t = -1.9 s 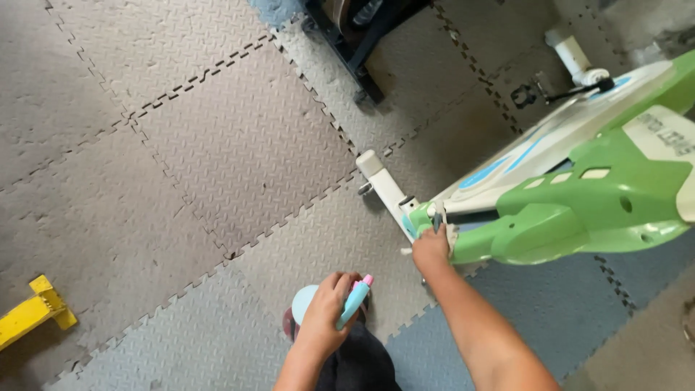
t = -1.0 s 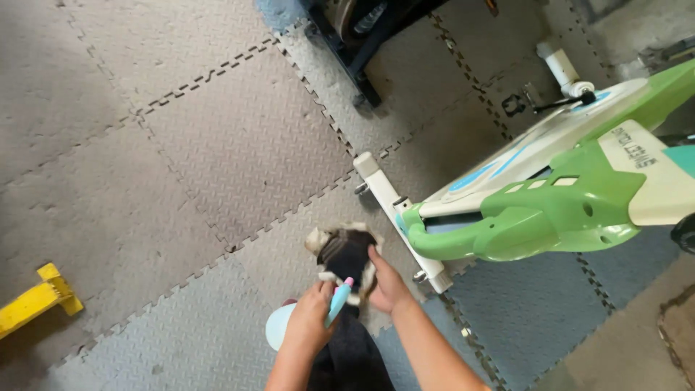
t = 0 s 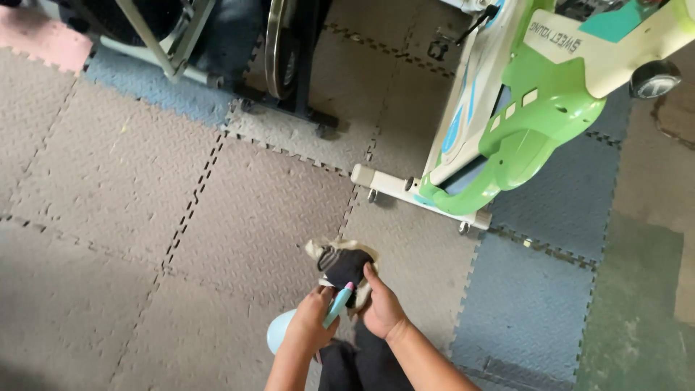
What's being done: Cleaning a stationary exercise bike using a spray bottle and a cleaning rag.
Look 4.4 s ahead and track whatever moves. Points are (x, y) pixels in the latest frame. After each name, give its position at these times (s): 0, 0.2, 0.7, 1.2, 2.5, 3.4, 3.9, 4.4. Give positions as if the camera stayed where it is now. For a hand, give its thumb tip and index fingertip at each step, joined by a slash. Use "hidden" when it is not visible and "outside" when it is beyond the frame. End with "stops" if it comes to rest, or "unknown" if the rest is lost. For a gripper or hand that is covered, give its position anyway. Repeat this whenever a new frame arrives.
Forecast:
light blue spray bottle with pink nozzle: (309, 320) (328, 286) (375, 212) (367, 211) (340, 219) (306, 248) (273, 305) (266, 324)
dark cleaning rag with beige edges: (343, 270) (369, 246) (474, 123) (430, 184) (393, 193) (332, 223) (310, 270) (338, 304)
left hand: (337, 317)/(336, 295) (356, 287)/(355, 268) (391, 217)/(395, 198) (377, 212)/(381, 200) (347, 220)/(349, 204) (321, 245)/(322, 230) (297, 301)/(293, 281) (310, 322)/(319, 304)
right hand: (369, 265)/(347, 261) (390, 243)/(370, 242) (449, 149)/(454, 126) (418, 195)/(424, 180) (379, 192)/(385, 182) (354, 220)/(337, 217) (328, 254)/(305, 260) (373, 292)/(333, 293)

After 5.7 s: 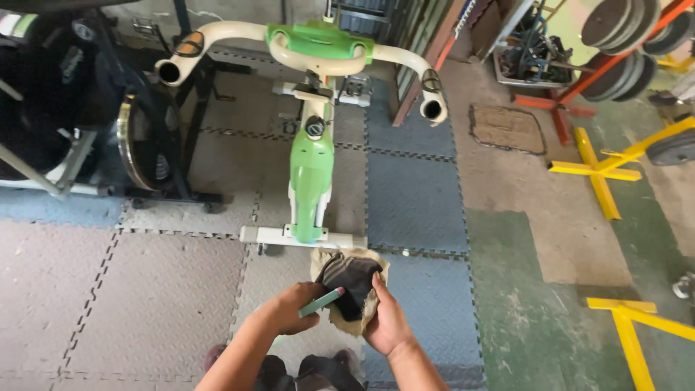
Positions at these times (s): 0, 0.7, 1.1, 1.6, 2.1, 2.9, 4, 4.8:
light blue spray bottle with pink nozzle: (304, 311) (140, 261) (119, 200) (140, 86) (175, 37) (193, 23) outside (274, 22)
dark cleaning rag with beige edges: (350, 287) (189, 238) (161, 178) (170, 72) (201, 12) outside (284, 12) (294, 17)
left hand: (316, 319)/(328, 295) (155, 268)/(184, 247) (134, 201)/(150, 184) (146, 88)/(146, 69) (180, 30)/(184, 20) (209, 13)/(218, 2) (257, 4)/(276, 4) (266, 30)/(285, 25)
right hand: (377, 272)/(352, 269) (214, 230)/(194, 227) (177, 173)/(166, 171) (178, 76)/(182, 69) (199, 16)/(203, 24) outside/(224, 4) (294, 7)/(287, 13) (298, 15)/(288, 22)

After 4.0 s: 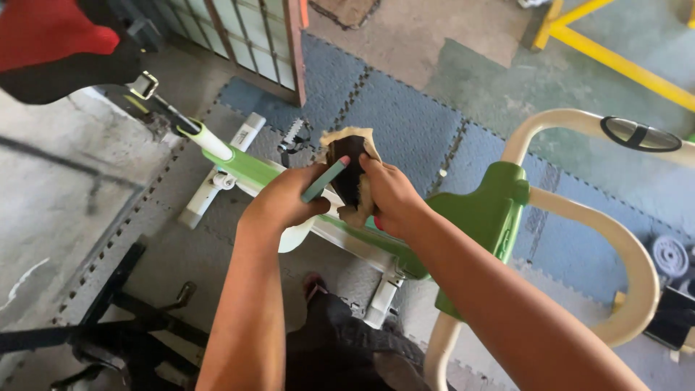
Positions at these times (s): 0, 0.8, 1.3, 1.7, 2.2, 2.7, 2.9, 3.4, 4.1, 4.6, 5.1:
light blue spray bottle with pink nozzle: (306, 204) (300, 188) (295, 192) (269, 186) (185, 175) (138, 150) (138, 154) (120, 136) (118, 125) (120, 128) (83, 120)
dark cleaning rag with beige edges: (351, 172) (335, 159) (340, 180) (322, 180) (247, 139) (175, 79) (173, 77) (129, 51) (254, 78) (138, 35) (189, 30)
left hand: (325, 207)/(331, 177) (312, 208)/(316, 174) (302, 205)/(315, 177) (282, 196)/(291, 168) (204, 174)/(189, 143) (159, 139)/(149, 111) (154, 138)/(145, 113) (139, 133)/(147, 107) (137, 132)/(135, 99) (136, 129)/(133, 99) (107, 111)/(110, 89)
right hand: (365, 156)/(348, 168) (346, 153)/(332, 171) (356, 162)/(342, 173) (336, 168)/(323, 174) (261, 137)/(250, 143) (190, 117)/(158, 91) (196, 110)/(167, 92) (156, 79)/(126, 70) (241, 81)/(233, 73) (150, 67)/(124, 45) (198, 53)/(188, 39)

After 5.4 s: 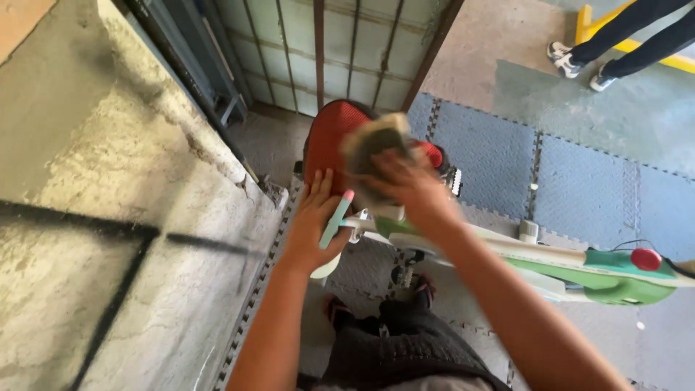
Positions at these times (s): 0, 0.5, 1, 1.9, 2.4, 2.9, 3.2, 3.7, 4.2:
light blue spray bottle with pink nozzle: (329, 239) (327, 227) (327, 231) (336, 229) (309, 233) (292, 237) (286, 249) (287, 255) (291, 256)
dark cleaning rag with beige edges: (380, 157) (364, 153) (490, 167) (420, 194) (353, 184) (393, 195) (342, 169) (336, 128) (319, 157)
left hand: (349, 222)/(348, 200) (345, 216)/(348, 193) (345, 216)/(342, 201) (345, 216)/(343, 187) (319, 221)/(321, 199) (308, 231)/(310, 212) (310, 244)/(312, 210) (314, 248)/(314, 231) (316, 252)/(316, 225)
right hand: (402, 189)/(364, 176) (394, 193)/(356, 179) (497, 185)/(492, 173) (451, 199)/(436, 189) (367, 226)/(338, 208) (434, 207)/(411, 194) (347, 211)/(312, 184) (328, 148)/(312, 134) (296, 191)/(286, 174)

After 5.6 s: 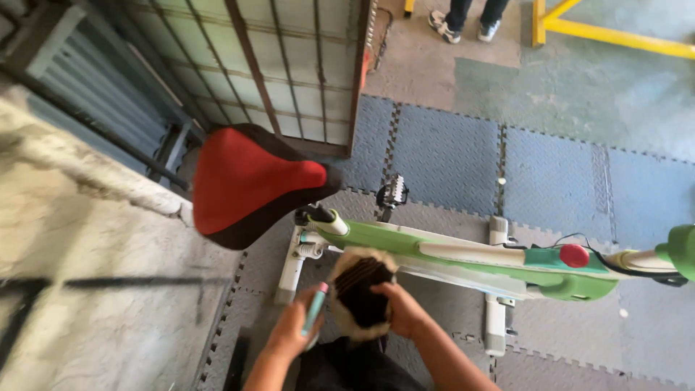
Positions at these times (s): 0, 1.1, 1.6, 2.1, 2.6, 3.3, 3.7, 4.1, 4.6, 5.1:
light blue spray bottle with pink nozzle: (307, 319) (339, 257) (347, 244) (303, 240) (317, 223) (315, 231) (314, 232) (320, 233) (316, 232) (313, 234)
dark cleaning rag with beige edges: (363, 292) (375, 197) (407, 195) (354, 248) (399, 219) (398, 232) (351, 232) (424, 228) (335, 230) (366, 217)
left hand: (320, 310)/(320, 288) (351, 261)/(354, 242) (356, 243)/(354, 229) (312, 243)/(317, 227) (325, 228)/(331, 210) (323, 235)/(326, 217) (321, 240)/(326, 223) (326, 237)/(331, 224) (322, 238)/(328, 223) (319, 239)/(321, 222)
right hand: (373, 287)/(362, 284) (368, 208)/(362, 186) (393, 206)/(401, 184) (364, 256)/(361, 246) (383, 225)/(403, 216) (396, 234)/(394, 229) (350, 228)/(353, 221) (425, 228)/(425, 222) (335, 222)/(337, 218) (360, 220)/(361, 211)

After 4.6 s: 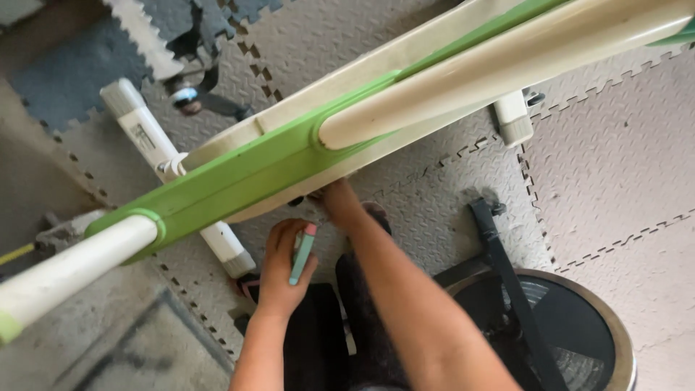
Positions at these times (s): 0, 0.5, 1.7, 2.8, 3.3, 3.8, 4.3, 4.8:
light blue spray bottle with pink nozzle: (295, 257) (291, 268) outside outside outside outside (348, 386) (341, 386)
dark cleaning rag with beige edges: (324, 191) (372, 163) (396, 373) outside outside (297, 313) (307, 227) (267, 223)
left hand: (312, 258)/(307, 226) (308, 268)/(293, 236) outside outside outside outside (351, 370)/(323, 378) (344, 372)/(322, 376)
right hand: (317, 180)/(317, 168) (363, 176)/(356, 154) (445, 379)/(421, 364) outside outside (300, 314)/(288, 302) (298, 251)/(290, 234) (284, 235)/(265, 231)

